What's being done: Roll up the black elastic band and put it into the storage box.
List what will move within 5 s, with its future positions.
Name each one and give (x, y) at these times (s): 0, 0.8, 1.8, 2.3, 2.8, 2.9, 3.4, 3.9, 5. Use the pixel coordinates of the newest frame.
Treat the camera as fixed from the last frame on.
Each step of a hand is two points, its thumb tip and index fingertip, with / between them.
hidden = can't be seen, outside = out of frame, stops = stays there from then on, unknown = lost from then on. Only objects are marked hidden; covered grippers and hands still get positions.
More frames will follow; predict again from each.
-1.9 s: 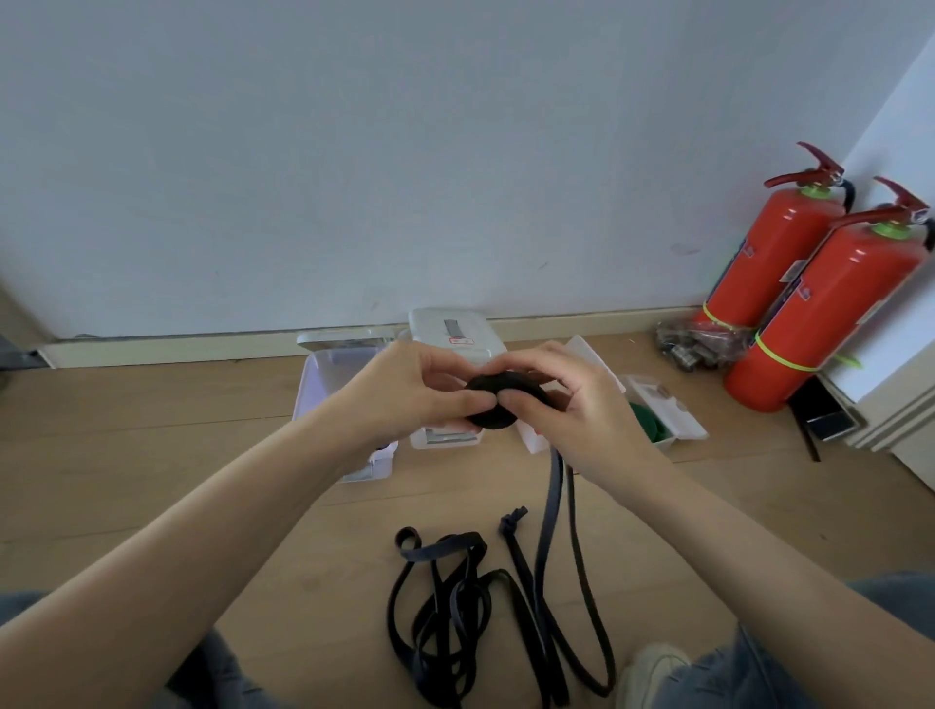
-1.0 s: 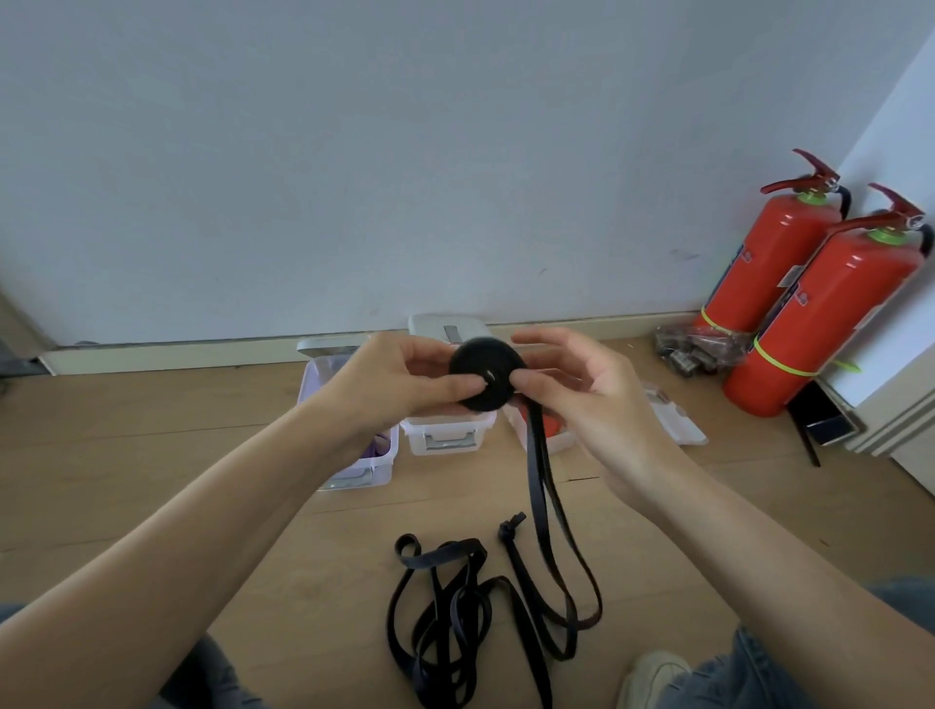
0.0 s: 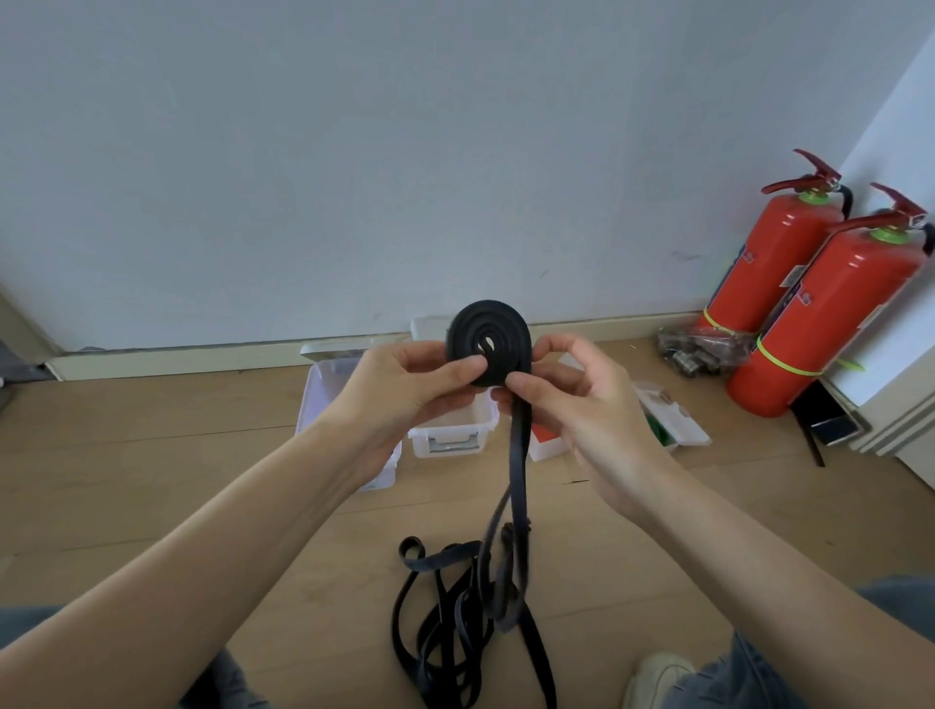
black elastic band with knot: (488, 346) (486, 351) (481, 374) (464, 366) (482, 429) (477, 402) (475, 387) (459, 419) (458, 400)
left hand: (484, 366)/(488, 358) (477, 366)/(481, 352) (491, 367)/(493, 348) (451, 306)/(471, 330) (498, 384)/(500, 402) (485, 360)/(490, 380) (482, 338)/(482, 364) (494, 350)/(492, 381) (491, 339)/(490, 360)
right hand: (508, 378)/(523, 358) (509, 377)/(525, 355) (512, 382)/(524, 352) (482, 403)/(504, 375) (503, 397)/(490, 364) (515, 382)/(511, 359) (516, 404)/(507, 374) (498, 404)/(498, 360) (488, 388)/(481, 350)

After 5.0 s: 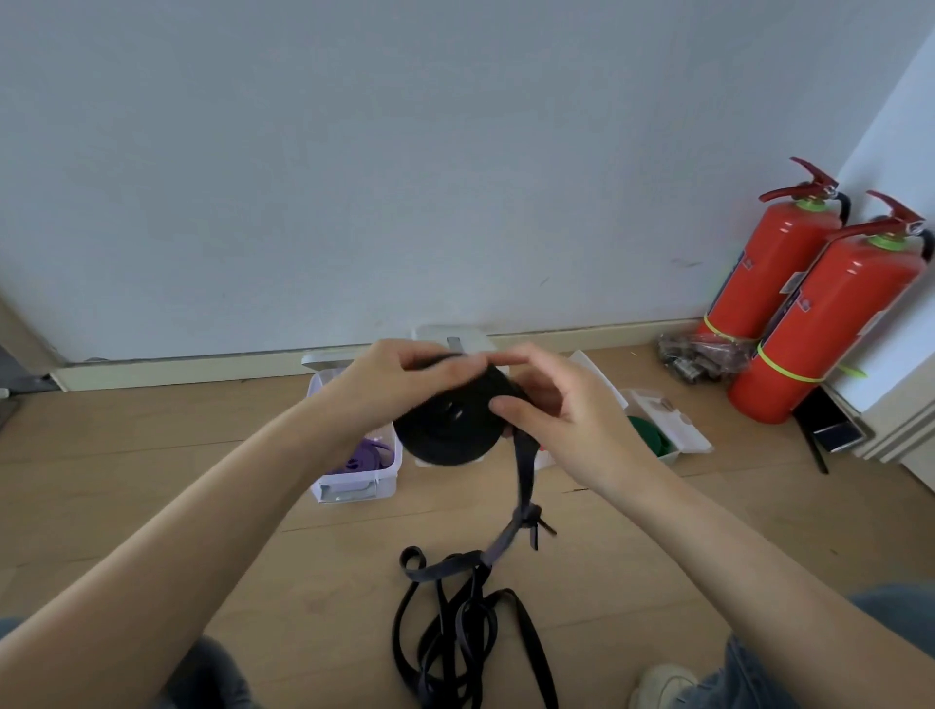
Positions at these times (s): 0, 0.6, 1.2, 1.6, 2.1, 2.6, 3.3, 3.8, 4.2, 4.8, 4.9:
black elastic band with knot: (454, 412) (424, 368) (461, 434) (439, 408) (446, 443) (478, 538) (489, 564) (480, 531) (498, 454) (500, 465) (511, 461)
left hand: (487, 351)/(486, 372) (454, 314)/(454, 332) (493, 356)/(501, 382) (473, 341)/(481, 349) (481, 359)/(492, 380) (486, 477)/(485, 491) (517, 495)/(516, 512) (489, 464)/(485, 483) (454, 526)/(446, 541) (462, 464)/(435, 484) (474, 431)/(449, 460)
right hand: (484, 399)/(476, 362) (496, 386)/(496, 361) (493, 395)/(487, 373) (496, 386)/(497, 369) (490, 394)/(481, 368) (495, 448)/(489, 438) (495, 517)/(477, 500) (531, 522)/(517, 425) (582, 353)/(578, 376) (557, 410)/(546, 430) (552, 472)/(538, 463)

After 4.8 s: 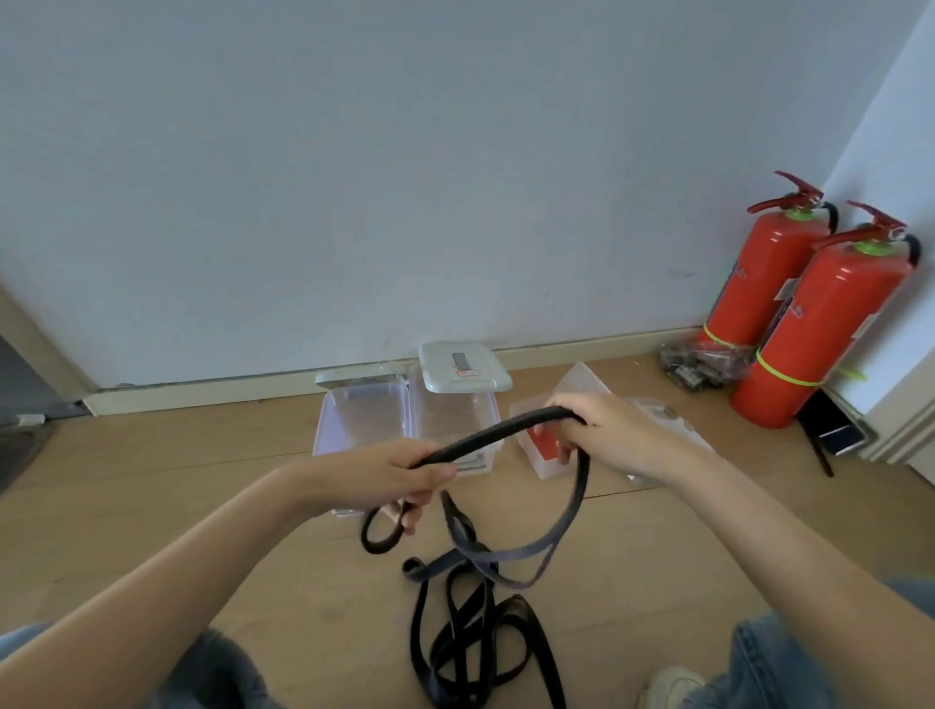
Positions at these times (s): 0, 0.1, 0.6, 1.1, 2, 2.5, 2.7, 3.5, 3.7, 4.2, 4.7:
black elastic band with knot: (497, 468) (507, 464) (517, 457) (522, 442) (512, 452) (494, 434) (480, 417) (488, 404) (481, 385) (476, 435) (477, 371)
left hand: (462, 468)/(438, 485) (471, 437)/(449, 463) (478, 400)/(485, 445) (491, 422)/(496, 435) (499, 466)/(508, 459) (493, 440)/(493, 423) (486, 413)/(473, 407) (497, 412)/(495, 392) (489, 384)/(484, 373) (493, 449)/(490, 431) (488, 358)/(482, 362)
right hand: (549, 417)/(538, 435) (547, 474)/(535, 467) (523, 430)/(498, 417) (507, 421)/(492, 410) (495, 461)/(462, 431) (497, 439)/(483, 413) (495, 417)/(495, 383) (502, 398)/(487, 367) (499, 392)/(512, 371) (497, 447)/(487, 418) (482, 398)/(504, 381)

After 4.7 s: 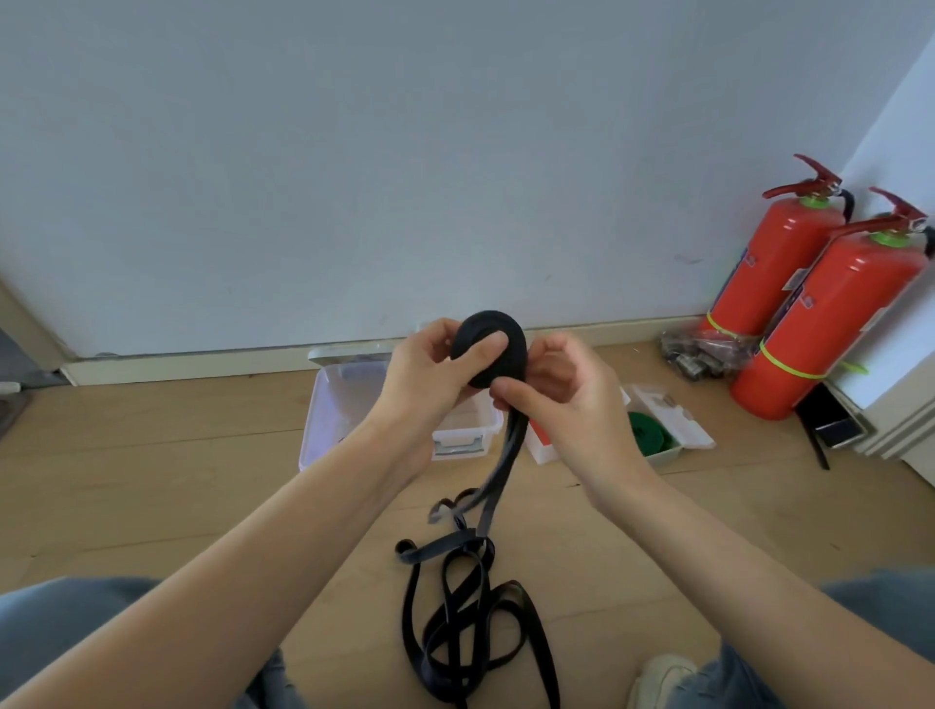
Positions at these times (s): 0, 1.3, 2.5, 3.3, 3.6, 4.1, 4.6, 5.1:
black elastic band with knot: (489, 351) (484, 348) (473, 343) (451, 337) (453, 390) (427, 327) (462, 386) (454, 362)
left hand: (501, 338)/(494, 342) (499, 328)/(497, 323) (493, 300)/(495, 310) (453, 291)/(458, 292) (491, 346)/(486, 358) (434, 266)/(443, 289) (482, 324)/(489, 354) (459, 298)/(472, 324)
right hand: (495, 381)/(518, 363) (531, 359)/(535, 322) (531, 356)/(540, 339) (476, 354)/(488, 330) (478, 381)/(484, 344) (477, 367)/(487, 351) (496, 383)/(502, 356) (500, 367)/(495, 346)

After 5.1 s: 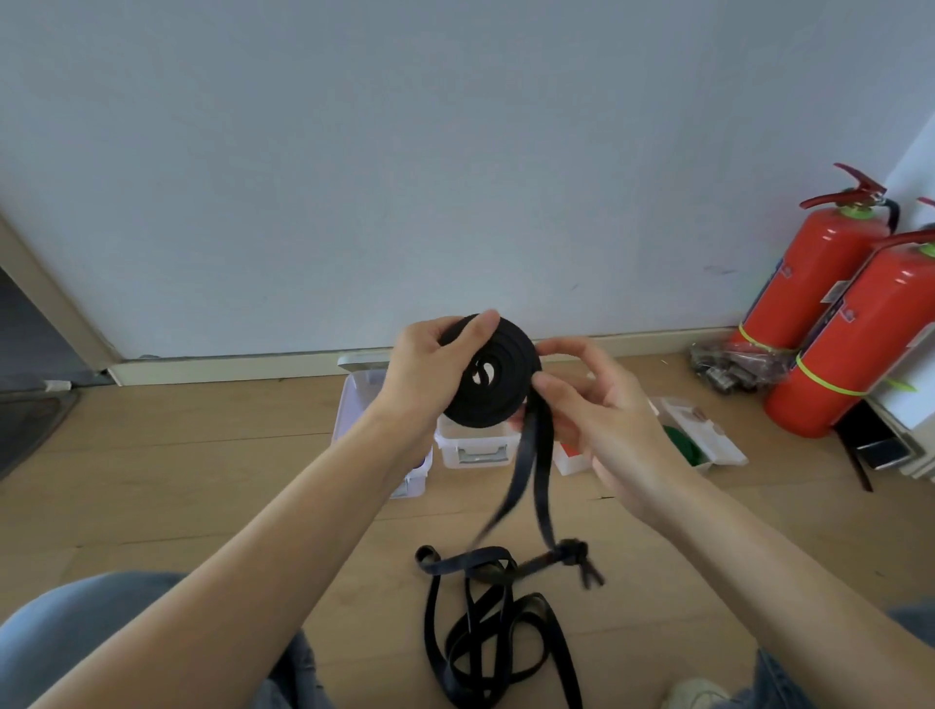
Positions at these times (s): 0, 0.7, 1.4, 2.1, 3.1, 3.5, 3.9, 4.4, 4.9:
black elastic band with knot: (486, 373) (488, 404) (483, 410) (462, 374) (469, 364) (503, 412) (464, 375) (442, 366) (442, 365)
left hand: (493, 310)/(505, 336) (509, 335)/(515, 367) (509, 337)/(507, 371) (486, 302)/(483, 334) (465, 294)/(470, 306) (528, 362)/(539, 349) (477, 321)/(487, 318) (444, 314)/(450, 307) (438, 313)/(444, 304)
right hand: (533, 379)/(527, 358) (531, 378)/(526, 354) (523, 389)/(516, 363) (527, 380)/(523, 368) (512, 376)/(519, 361) (522, 377)/(513, 339) (552, 403)/(532, 359) (567, 378)/(565, 356) (588, 364)/(577, 344)

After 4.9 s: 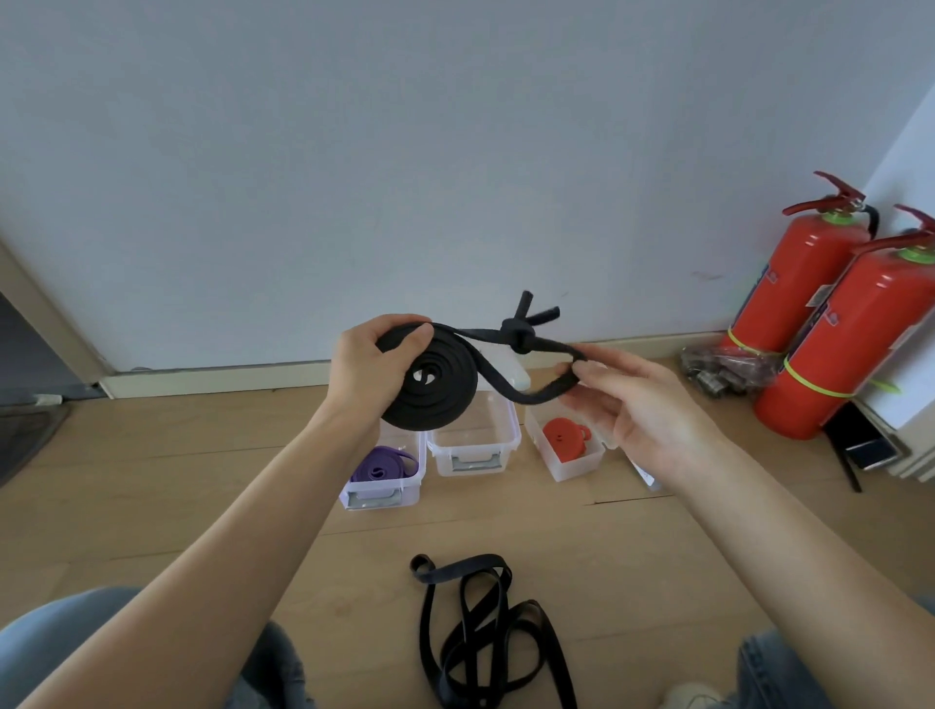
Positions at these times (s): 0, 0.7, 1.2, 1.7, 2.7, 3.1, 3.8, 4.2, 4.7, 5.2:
black elastic band with knot: (430, 376) (444, 346) (446, 369) (469, 416) (461, 464) (460, 461) (463, 451) stops
black elastic loop band: (484, 633) (484, 633) (484, 633) (484, 633) (484, 633) (484, 633) (484, 633) (489, 666) (513, 563) (468, 498)
left hand: (426, 324)/(432, 316) (418, 297)/(422, 295) (434, 330)/(436, 322) (439, 403)/(444, 391) (441, 418)/(445, 404) (434, 423)/(440, 409) (419, 531)/(430, 514) (440, 582)/(447, 566) (490, 523)/(493, 490) (486, 408)/(490, 425)
right hand: (574, 372)/(563, 352) (487, 362)/(488, 367) (468, 391)/(475, 330) (481, 422)/(472, 402) (475, 457)/(465, 441) (468, 452)/(465, 433) (509, 476)/(501, 473) (489, 591)/(486, 571) (511, 491)/(516, 481) (505, 334)/(499, 322)

